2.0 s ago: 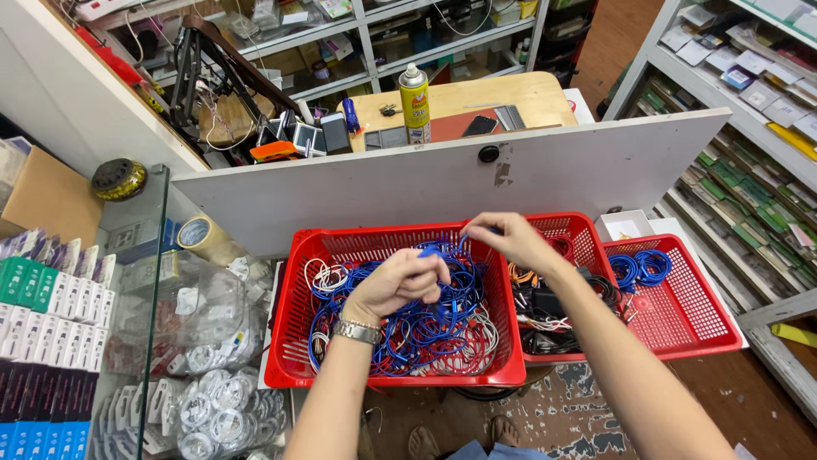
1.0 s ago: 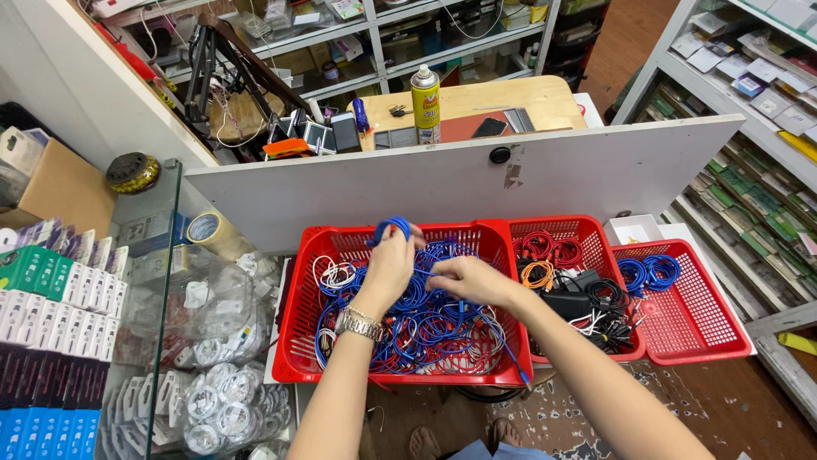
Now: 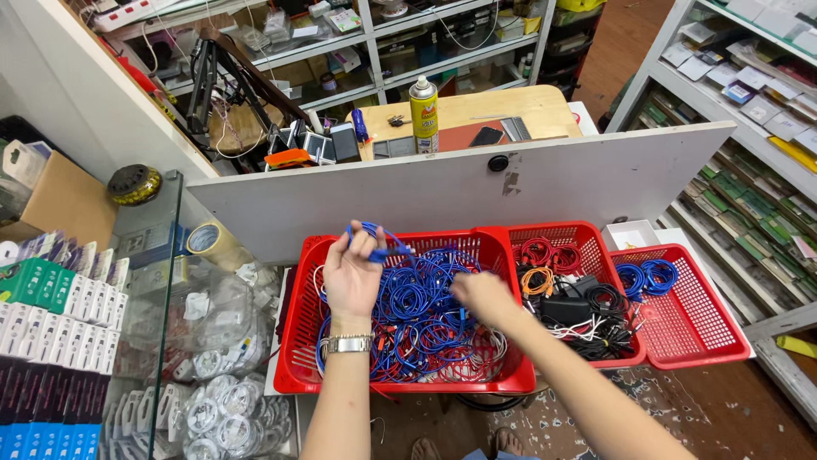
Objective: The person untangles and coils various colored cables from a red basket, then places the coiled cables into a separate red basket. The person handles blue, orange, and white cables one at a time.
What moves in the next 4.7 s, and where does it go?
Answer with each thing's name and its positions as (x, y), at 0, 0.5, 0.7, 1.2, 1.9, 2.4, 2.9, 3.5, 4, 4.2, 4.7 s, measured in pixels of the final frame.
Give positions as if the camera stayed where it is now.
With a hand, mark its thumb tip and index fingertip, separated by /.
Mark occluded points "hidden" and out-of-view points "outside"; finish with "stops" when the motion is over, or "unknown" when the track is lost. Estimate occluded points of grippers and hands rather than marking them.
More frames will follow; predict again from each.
blue cable: (370, 243) (415, 271) (400, 262) (438, 268) (506, 268) (573, 249) (664, 272) (659, 273) stops
left hand: (350, 233)/(363, 229) (413, 262)/(420, 287) (390, 236)/(407, 242) (439, 264)/(457, 272) (507, 256)/(495, 240) (570, 244)/(569, 233) (644, 299)/(658, 274) (638, 264)/(644, 257) (454, 253)/(460, 252) (387, 275)/(387, 270) (328, 292)/(327, 292)
right hand: (453, 290)/(460, 292) (453, 225)/(450, 236) (425, 290)/(425, 291) (443, 275)/(447, 232) (507, 265)/(512, 259) (582, 261)/(586, 252) (673, 278)/(678, 273) (657, 238)/(661, 232) (475, 241)/(473, 236) (416, 266)/(411, 260) (371, 303)/(365, 293)

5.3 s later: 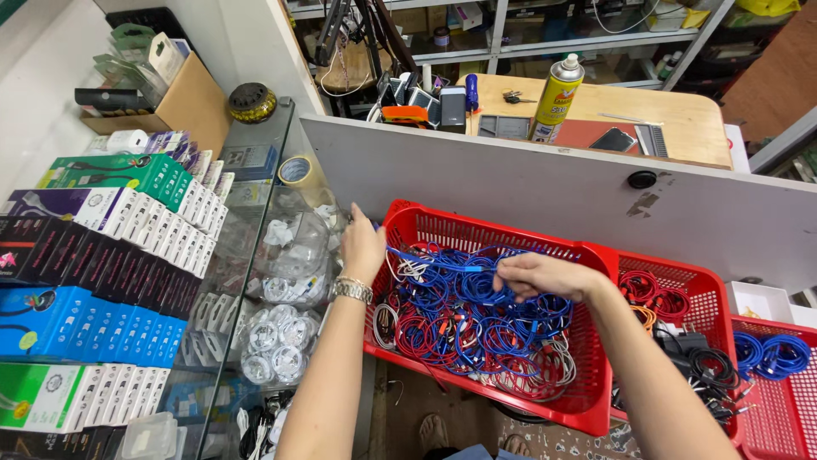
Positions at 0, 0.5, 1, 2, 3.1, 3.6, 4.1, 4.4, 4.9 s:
blue cable: (447, 266) (491, 272) (496, 242) (513, 250) (501, 239) (514, 230) (565, 295) (561, 296) (599, 299)
left hand: (390, 219)/(371, 203) (491, 269)/(495, 286) (434, 237)/(447, 240) (489, 257)/(493, 244) (423, 240)/(421, 228) (493, 246)/(482, 243) (546, 339)/(532, 332) (549, 295)/(551, 293) (494, 263)/(499, 265)
right hand: (494, 267)/(494, 292) (505, 251)/(486, 256) (525, 214)/(525, 234) (513, 225)/(504, 245) (602, 198)/(580, 181) (559, 228)/(539, 209) (636, 262)/(615, 242) (587, 284)/(584, 284) (700, 345)/(690, 358)

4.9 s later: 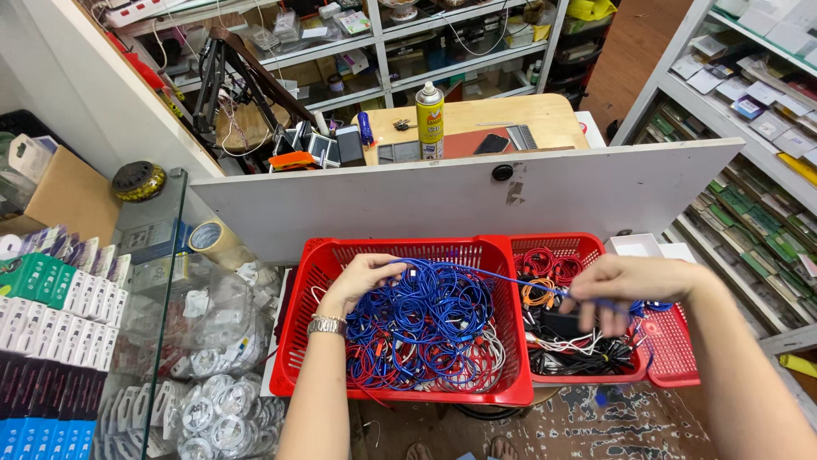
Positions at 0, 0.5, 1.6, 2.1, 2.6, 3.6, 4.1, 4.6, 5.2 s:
blue cable: (492, 275) (450, 266) (434, 243) (445, 241) (426, 243) (456, 250) (411, 261) (406, 259) (452, 277)
left hand: (401, 267)/(407, 268) (439, 277)/(440, 272) (372, 243)/(382, 245) (369, 257)/(381, 268) (383, 212)/(393, 208) (435, 267)/(439, 290) (414, 247)/(425, 258) (407, 236)/(421, 245) (464, 284)/(451, 282)
right hand: (571, 289)/(571, 303) (456, 256)/(452, 264) (455, 251)/(442, 251) (486, 220)/(474, 216) (470, 244)/(456, 242) (521, 218)/(509, 228) (432, 306)/(429, 320) (432, 305)/(421, 316) (514, 328)/(514, 349)

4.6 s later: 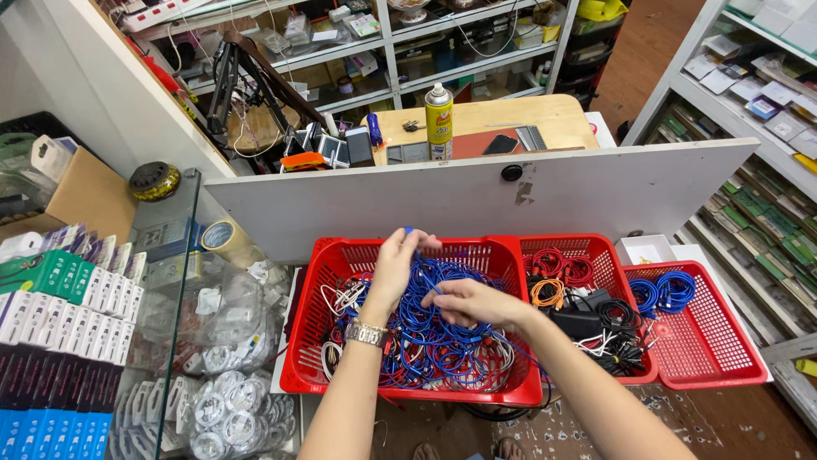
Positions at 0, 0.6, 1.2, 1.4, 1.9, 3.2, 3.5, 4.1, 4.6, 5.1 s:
blue cable: (414, 252) (458, 270) (505, 286) (518, 281) (469, 247) (445, 251) (452, 278) (455, 266) (471, 276) (475, 265)
left hand: (415, 229)/(429, 238) (471, 277)/(458, 275) (513, 295)/(501, 296) (525, 286)/(510, 289) (451, 206)/(456, 220) (440, 230)/(454, 232) (459, 260)/(465, 290) (459, 257)/(462, 269) (469, 271)/(474, 261) (472, 262)/(476, 249)
right hand: (439, 298)/(428, 308) (521, 321)/(520, 342) (560, 306)/(553, 323) (577, 257)/(558, 274) (566, 252)/(550, 262) (468, 298)/(456, 305) (497, 256)/(493, 261) (474, 271)/(476, 260) (484, 267)/(482, 261) (494, 262)/(488, 256)

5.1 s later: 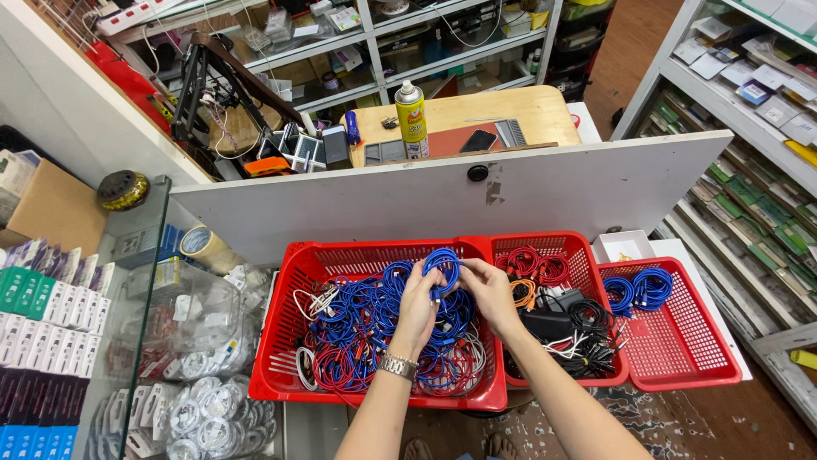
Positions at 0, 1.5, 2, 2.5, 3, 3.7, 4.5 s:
blue cable: (442, 271) (641, 302) (634, 310) (632, 326) stops
blue cable: hidden hidden hidden hidden (429, 304) (379, 271) (337, 278)
left hand: (436, 269)/(441, 255) (633, 302)/(637, 294) (649, 317)/(639, 320) (550, 265)/(549, 266) (383, 284)/(389, 284) (361, 270)/(363, 266) (292, 285)/(300, 264)
right hand: (459, 268)/(454, 261) (652, 302)/(643, 292) (634, 322)/(638, 310) (552, 255)/(554, 256) (442, 323)/(440, 306) (388, 285)/(389, 294) (371, 281)/(370, 292)

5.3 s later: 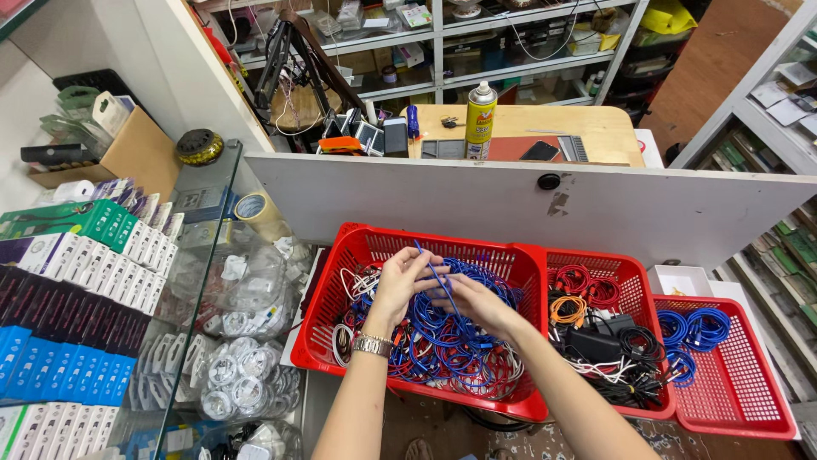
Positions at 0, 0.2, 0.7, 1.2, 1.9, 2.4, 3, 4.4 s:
blue cable: (437, 277) (427, 267) (447, 247) (470, 279) (470, 284) (484, 271) (465, 270) (477, 279)
left hand: (425, 253)/(431, 256) (419, 254)/(425, 252) (460, 301)/(461, 292) (425, 240)/(436, 243) (470, 261)/(475, 256) (466, 272)/(472, 275) (416, 238)/(425, 236) (471, 266)/(481, 264)
right hand: (455, 277)/(439, 277) (446, 282)/(437, 291) (477, 236)/(465, 243) (530, 322)/(520, 308) (456, 309)/(451, 315) (498, 264)/(500, 264) (565, 299)/(561, 324) (479, 295)/(478, 301)

